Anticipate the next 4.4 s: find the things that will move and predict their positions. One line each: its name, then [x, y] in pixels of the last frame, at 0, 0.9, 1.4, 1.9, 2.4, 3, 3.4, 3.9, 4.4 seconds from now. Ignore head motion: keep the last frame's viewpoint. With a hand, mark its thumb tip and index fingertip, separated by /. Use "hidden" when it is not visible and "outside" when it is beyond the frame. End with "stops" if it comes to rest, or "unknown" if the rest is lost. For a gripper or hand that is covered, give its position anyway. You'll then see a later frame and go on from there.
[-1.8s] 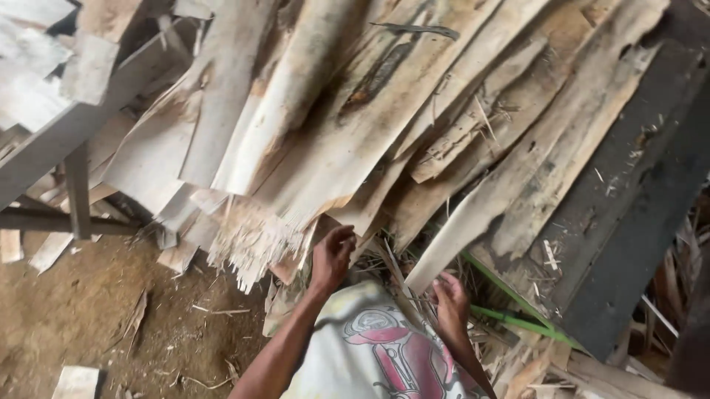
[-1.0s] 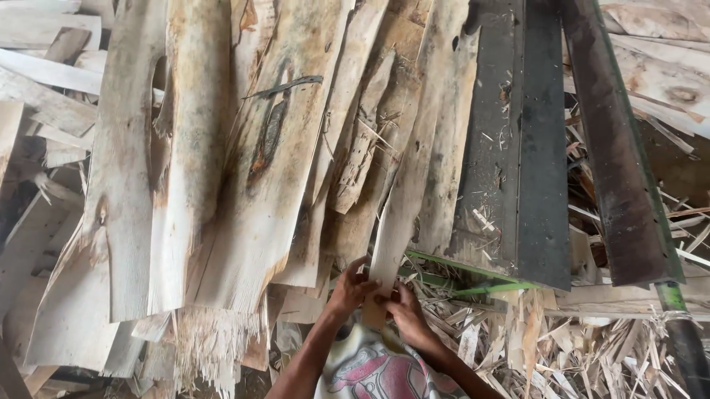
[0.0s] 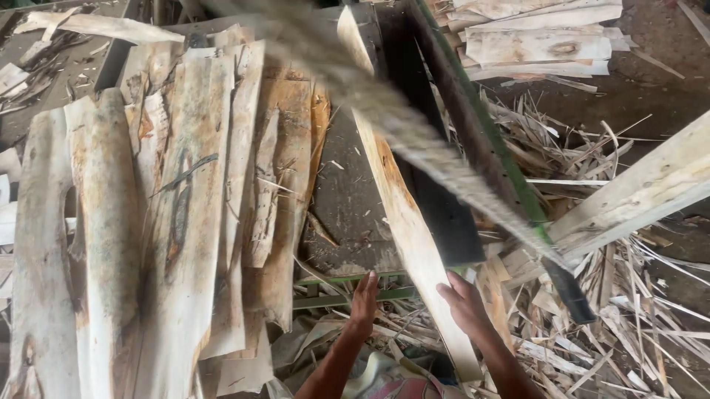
narrow veneer strip with jagged ends: [397, 194] [445, 146] [436, 137] [426, 133] [420, 133] [422, 138] [417, 131] [302, 131] [283, 219]
green cutter blade lever: [483, 133] [491, 116] [495, 107] [470, 119] [456, 136] [476, 126] [485, 117] stops
braided rope: [410, 139] [355, 339] [396, 332] [383, 349] [372, 374] [498, 330] [482, 323] [498, 311] [525, 311]
left hand: [370, 277]/[370, 269] [430, 247]/[425, 243] [428, 229]/[424, 226] [422, 222]/[417, 218] [421, 222]/[416, 219] [423, 192]/[414, 199] [420, 185]/[413, 182] [366, 177]/[364, 184] [373, 234]/[374, 236]
right hand: [439, 285]/[436, 272] [546, 275]/[532, 266] [561, 274]/[555, 249] [526, 281]/[531, 263] [508, 297]/[515, 280] [546, 276]/[542, 255] [548, 273]/[544, 256] [547, 263]/[544, 252] [544, 264]/[546, 253]

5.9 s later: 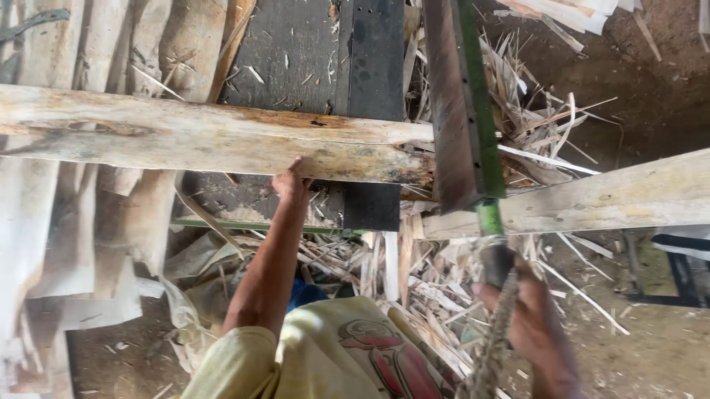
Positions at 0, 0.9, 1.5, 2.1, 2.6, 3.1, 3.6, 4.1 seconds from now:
narrow veneer strip with jagged ends: [194, 135] [241, 107] [303, 136] [283, 144] [210, 171] [246, 161] [191, 136] [223, 180]
green cutter blade lever: [460, 83] [445, 82] [439, 88] [431, 83] [441, 89] [439, 95] [439, 98] [441, 110]
braided rope: [496, 338] [288, 339] [330, 352] [298, 360] [331, 348] [394, 338] [414, 332] [415, 340]
left hand: [299, 153]/[297, 160] [303, 161]/[299, 154] [234, 158]/[227, 147] [239, 228]/[250, 225] [133, 223]/[153, 223] [256, 166]/[264, 166] [210, 146]/[208, 147] [234, 191]/[231, 191]
right hand: [474, 286]/[481, 259] [446, 294]/[452, 271] [443, 294]/[449, 269] [438, 288]/[441, 274] [445, 294]/[449, 268] [434, 288]/[446, 269] [432, 285]/[449, 265] [433, 285]/[447, 274]

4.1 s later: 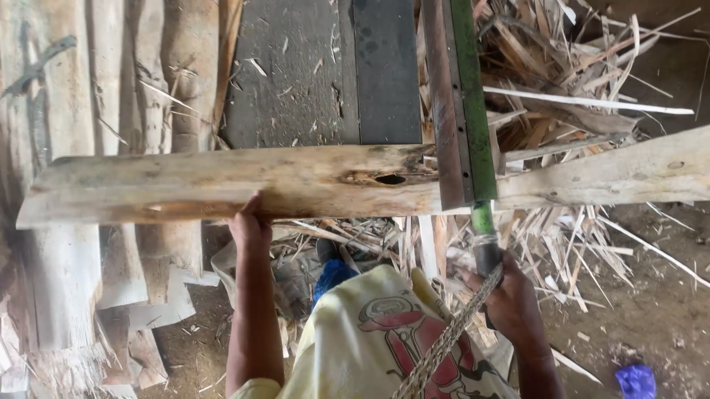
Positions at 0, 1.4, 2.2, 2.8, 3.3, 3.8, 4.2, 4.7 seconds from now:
narrow veneer strip with jagged ends: [244, 185] [284, 234] [264, 231] [258, 239] [263, 248] [250, 247] [224, 249] [211, 254]
green cutter blade lever: [457, 83] [456, 107] [465, 99] [438, 97] [467, 115] stops
braided rope: [449, 338] [418, 373] outside outside outside stops
left hand: [256, 195]/[253, 195] [295, 242]/[293, 239] [290, 232]/[287, 234] [284, 239]/[276, 233] [275, 251]/[271, 242] [261, 257]/[257, 247] [263, 269]/[253, 251] [247, 268]/[249, 267]
right hand: [467, 273]/[482, 260] [464, 269]/[481, 249] [487, 275]/[503, 248] [466, 270]/[468, 253] [489, 261]/[472, 245] [431, 259]/[429, 251] [427, 253]/[431, 249] [493, 239]/[495, 240]

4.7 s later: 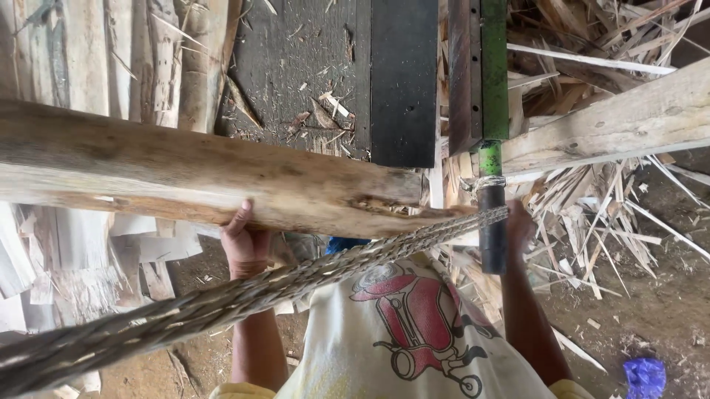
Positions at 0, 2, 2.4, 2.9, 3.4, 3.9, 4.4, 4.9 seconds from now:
narrow veneer strip with jagged ends: [211, 177] outside outside stops
left hand: [246, 204]/[249, 204] outside [27, 322]/[37, 307] [106, 262]/[75, 260] [63, 264]/[90, 256] outside [47, 253]/[54, 252] [25, 259]/[37, 252]
right hand: [498, 205]/[500, 207] [212, 252]/[200, 220] [38, 312]/[36, 292] [250, 268]/[248, 257] [238, 272]/[237, 261] [170, 260]/[174, 242] [163, 226]/[182, 206] [171, 197]/[181, 201]

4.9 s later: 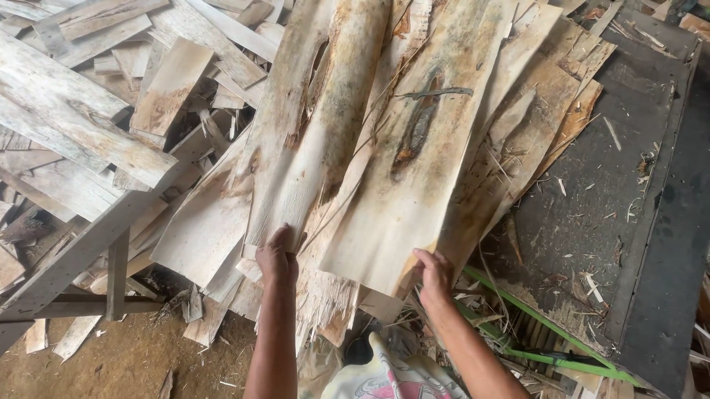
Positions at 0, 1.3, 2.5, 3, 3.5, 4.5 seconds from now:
wide veneer sheet with dark knot: [419, 131] [459, 161] [460, 168] [511, 199] [566, 232] [678, 232]
curled veneer sheet with split: [322, 105] [314, 112] [316, 115] [315, 119] [322, 112] [423, 145]
left hand: [282, 226]/[282, 224] [278, 248]/[286, 253] [366, 222]/[361, 203] [358, 179]/[354, 163] [364, 182]/[352, 166] [581, 345]/[588, 342]
right hand: [418, 252]/[424, 259] [353, 209]/[360, 218] [480, 307]/[479, 310] unknown

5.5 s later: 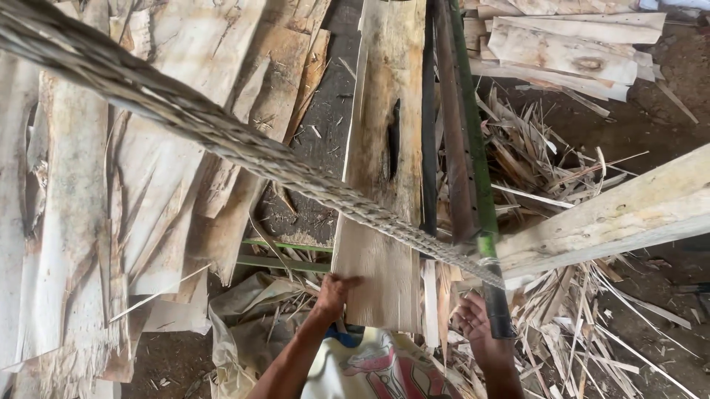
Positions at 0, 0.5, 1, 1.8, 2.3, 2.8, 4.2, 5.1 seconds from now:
green cutter blade lever: [464, 127] [465, 121] [459, 116] [462, 123] [458, 129] [440, 141] [453, 128] [451, 129]
wide veneer sheet with dark knot: [388, 150] [394, 162] [397, 148] [400, 121] [392, 122] [393, 117] [411, 143] [382, 157]
braided rope: [266, 155] [269, 141] [267, 150] [275, 273] [453, 332] [353, 351] [241, 262] [245, 282]
left hand: [359, 279]/[362, 280] [370, 305]/[369, 304] [374, 291]/[382, 286] [383, 234]/[386, 238] [375, 226]/[372, 228] [369, 237]/[375, 227] [382, 268]/[388, 274] [347, 296]/[356, 285]
right hand: [483, 303]/[469, 294] [493, 304]/[493, 299] [493, 306]/[493, 301] [478, 306]/[492, 279] [488, 300]/[496, 272] [451, 308]/[459, 294] [391, 278]/[400, 255] [482, 305]/[484, 287]

